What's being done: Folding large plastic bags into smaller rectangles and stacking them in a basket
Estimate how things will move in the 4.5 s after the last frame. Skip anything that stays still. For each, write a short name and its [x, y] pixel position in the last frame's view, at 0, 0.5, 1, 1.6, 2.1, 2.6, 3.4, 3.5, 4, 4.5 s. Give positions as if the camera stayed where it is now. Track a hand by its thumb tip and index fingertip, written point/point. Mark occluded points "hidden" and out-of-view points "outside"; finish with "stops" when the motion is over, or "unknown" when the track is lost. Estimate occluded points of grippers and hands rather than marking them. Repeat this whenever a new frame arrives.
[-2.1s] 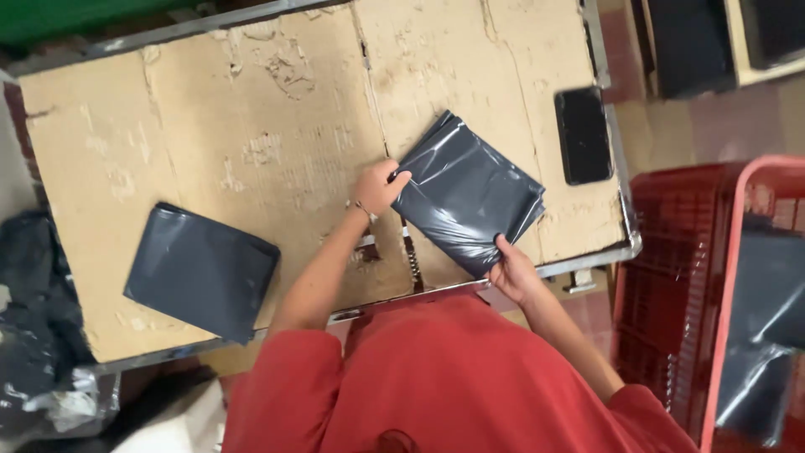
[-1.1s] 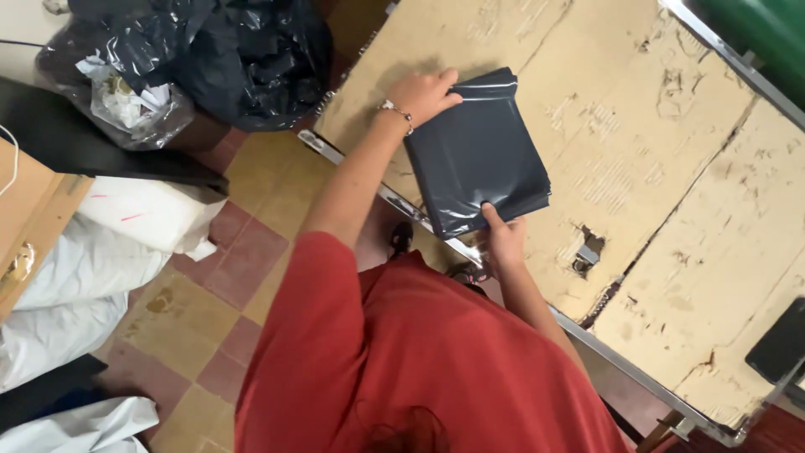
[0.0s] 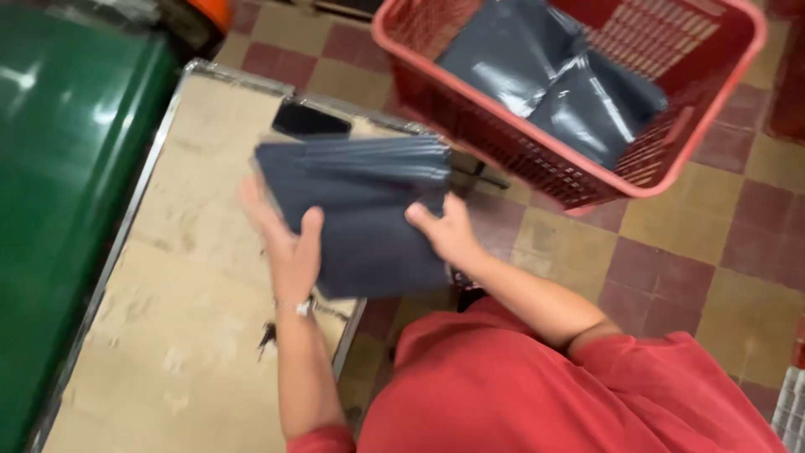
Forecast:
black plastic bag: [365, 214] [507, 61] [480, 71] [503, 42] [503, 42] hidden hidden hidden hidden hidden
black plastic bag: [365, 216] [520, 50] hidden hidden hidden hidden hidden hidden hidden hidden
left hand: [323, 208]/[260, 184] [465, 44]/[466, 27] [502, 104]/[478, 90] [429, 118]/[422, 126] [164, 366]/[170, 367] [59, 393]/[81, 375] outside outside outside outside
right hand: [411, 202]/[418, 199] [558, 44]/[559, 46] [496, 32]/outside [354, 61]/[346, 46] [217, 232]/[214, 230] [132, 224]/[142, 230] [226, 324]/[229, 325] [230, 360]/[226, 352] [230, 378]/[259, 352] [291, 373]/[290, 369]

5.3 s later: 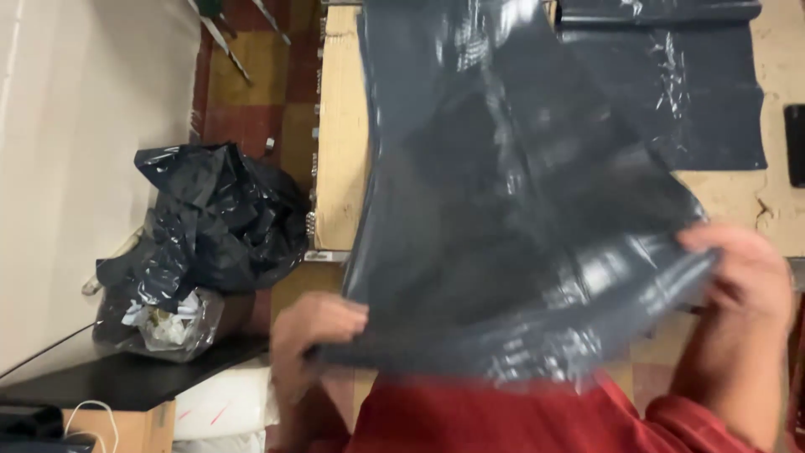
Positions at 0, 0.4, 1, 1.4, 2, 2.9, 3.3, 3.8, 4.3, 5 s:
black plastic bag: [503, 201] [474, 117] [459, 91] [462, 84] [462, 85] [476, 142] [474, 142] [472, 145] [478, 150] [508, 183]
left hand: [326, 368]/[358, 326] [328, 92]/[343, 87] [376, 94]/[364, 90] [494, 110]/[482, 79] [486, 97]/[481, 84] [406, 132]/[398, 136] [386, 176]/[381, 156] [376, 165]/[381, 148] [410, 219]/[407, 217] [465, 151]/[461, 171]
right hand: [708, 255]/[686, 231] [634, 95]/[636, 87] [521, 51]/[539, 42] [511, 50]/[536, 31] [507, 39]/[524, 25] [558, 123]/[573, 109] [566, 168]/[550, 139] [574, 153]/[565, 139] [509, 203]/[504, 186] [528, 214]/[516, 222]

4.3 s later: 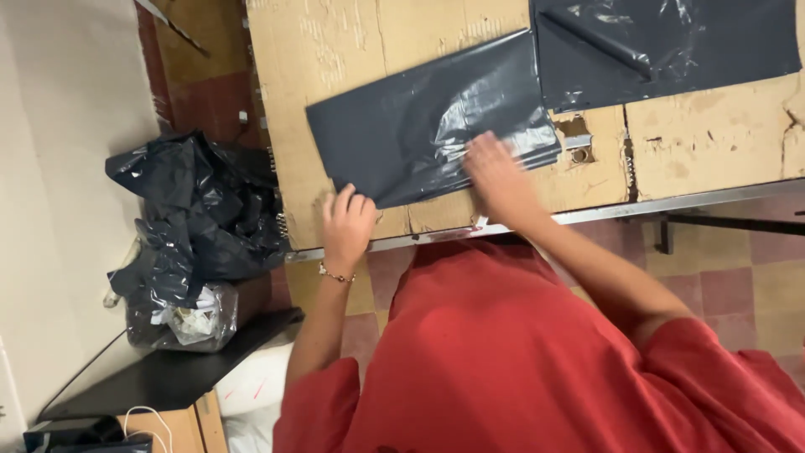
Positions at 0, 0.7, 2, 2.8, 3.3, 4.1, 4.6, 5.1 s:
black plastic bag: [434, 122] [474, 149] [412, 154] stops
black plastic bag: [664, 45] [664, 45] outside outside outside outside outside [688, 38]
left hand: [374, 210]/[370, 208] [417, 129]/[422, 144] [619, 73]/[617, 68] [661, 210]/[687, 204] outside [535, 5]/[519, 4] [667, 16]/outside outside/[561, 1]
right hand: [477, 177]/[468, 159] [504, 180]/[493, 188] outside outside outside outside outside outside

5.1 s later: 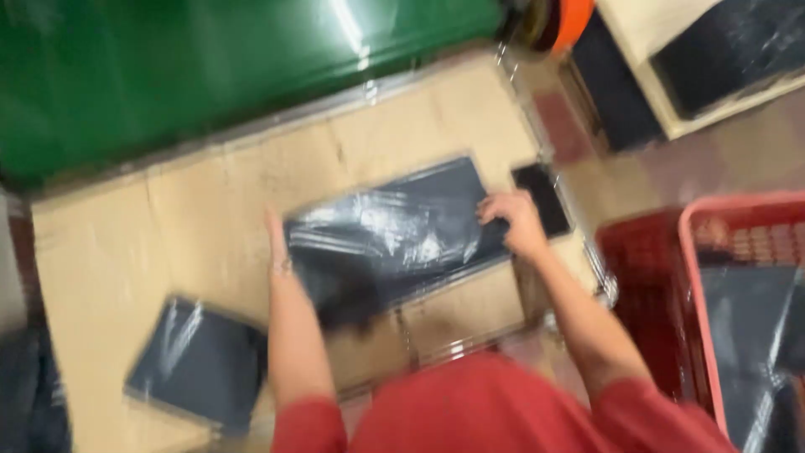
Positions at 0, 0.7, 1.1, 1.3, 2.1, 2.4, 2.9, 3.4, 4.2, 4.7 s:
black plastic bag: [199, 362] [199, 362] [199, 362] [199, 362] [199, 362] [199, 362] [210, 380] [224, 404] [786, 351] hidden
black plastic bag: [396, 239] [398, 245] [403, 245] [424, 258] [456, 256] [350, 331] [200, 366] [218, 413] [804, 357] [758, 327]
left hand: [293, 208]/[319, 205] [337, 303]/[298, 275] [371, 324]/[367, 328] [436, 346]/[429, 336] [420, 235]/[407, 229] [284, 375]/[258, 365] [167, 341]/[144, 340] [210, 386]/[196, 367] [738, 293]/[739, 276] [691, 273]/[695, 256]
right hand: [481, 229]/[479, 222] [507, 251]/[492, 239] [457, 292]/[437, 269] [428, 338]/[414, 319] [483, 284]/[489, 289] [375, 313]/[375, 300] [260, 377]/[268, 372] [258, 413]/[273, 332] outside outside

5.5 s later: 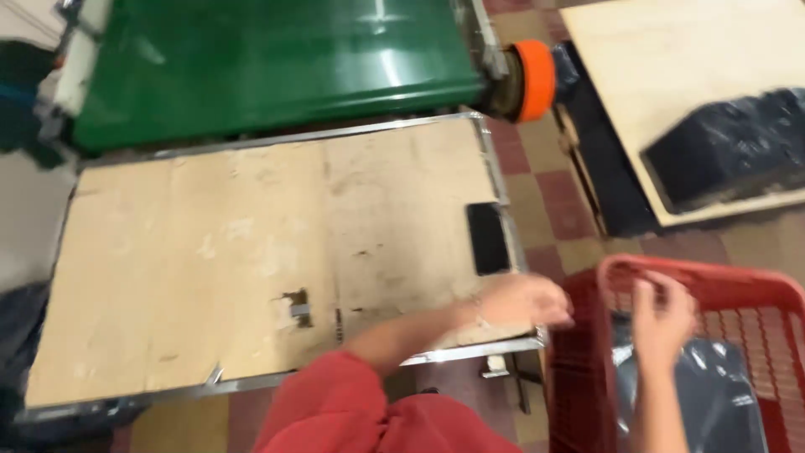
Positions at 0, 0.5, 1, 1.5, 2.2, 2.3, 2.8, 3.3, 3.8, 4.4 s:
black plastic bag: hidden [166, 15] [149, 89] [96, 272] [118, 232] [145, 221] [139, 233] [154, 253] [130, 249] [123, 238]
black plastic bag: hidden outside [283, 50] [303, 169] stops
left hand: [560, 318]/[562, 316] [203, 149]/[227, 157] [175, 175]/[191, 189] [55, 377]/[69, 361] outside [45, 289]/[42, 297] [116, 323]/[111, 323] [123, 337]/[124, 338] [91, 337]/[97, 344] [106, 335]/[85, 326]
right hand: [637, 288]/[642, 278] [359, 137]/[348, 139] [358, 156]/[361, 165] [249, 304]/[262, 278] [248, 220]/[258, 220] [263, 211]/[279, 207] [258, 285]/[282, 277] [279, 285]/[288, 287] [282, 282]/[286, 285] [253, 295]/[253, 274]

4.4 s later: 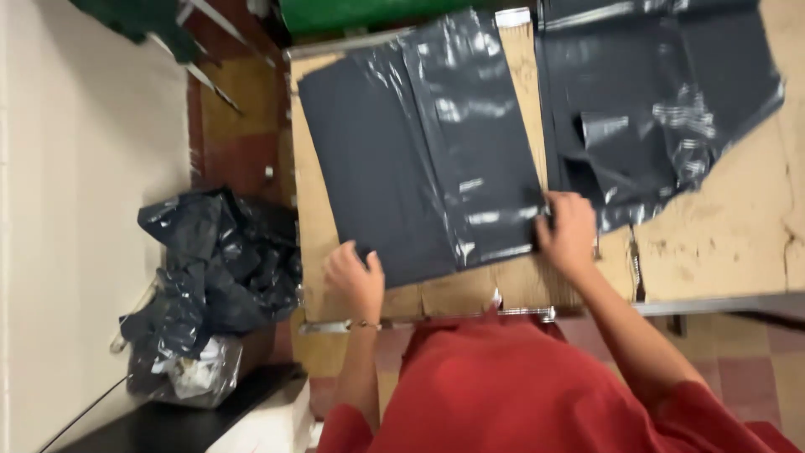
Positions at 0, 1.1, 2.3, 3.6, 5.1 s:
black plastic bag: [421, 151] [433, 171] [442, 207] [400, 247] [400, 247]
black plastic bag: [654, 101] [654, 101] [654, 101] [654, 101] [627, 187]
left hand: [374, 253]/[355, 244] [366, 125]/[399, 124] [396, 278]/[372, 239] [516, 191]/[501, 197] [656, 256]/[620, 227]
right hand: [531, 217]/[536, 193] [466, 100]/[470, 89] [471, 200]/[479, 163] [798, 119]/[802, 117] [746, 222]/[743, 220]

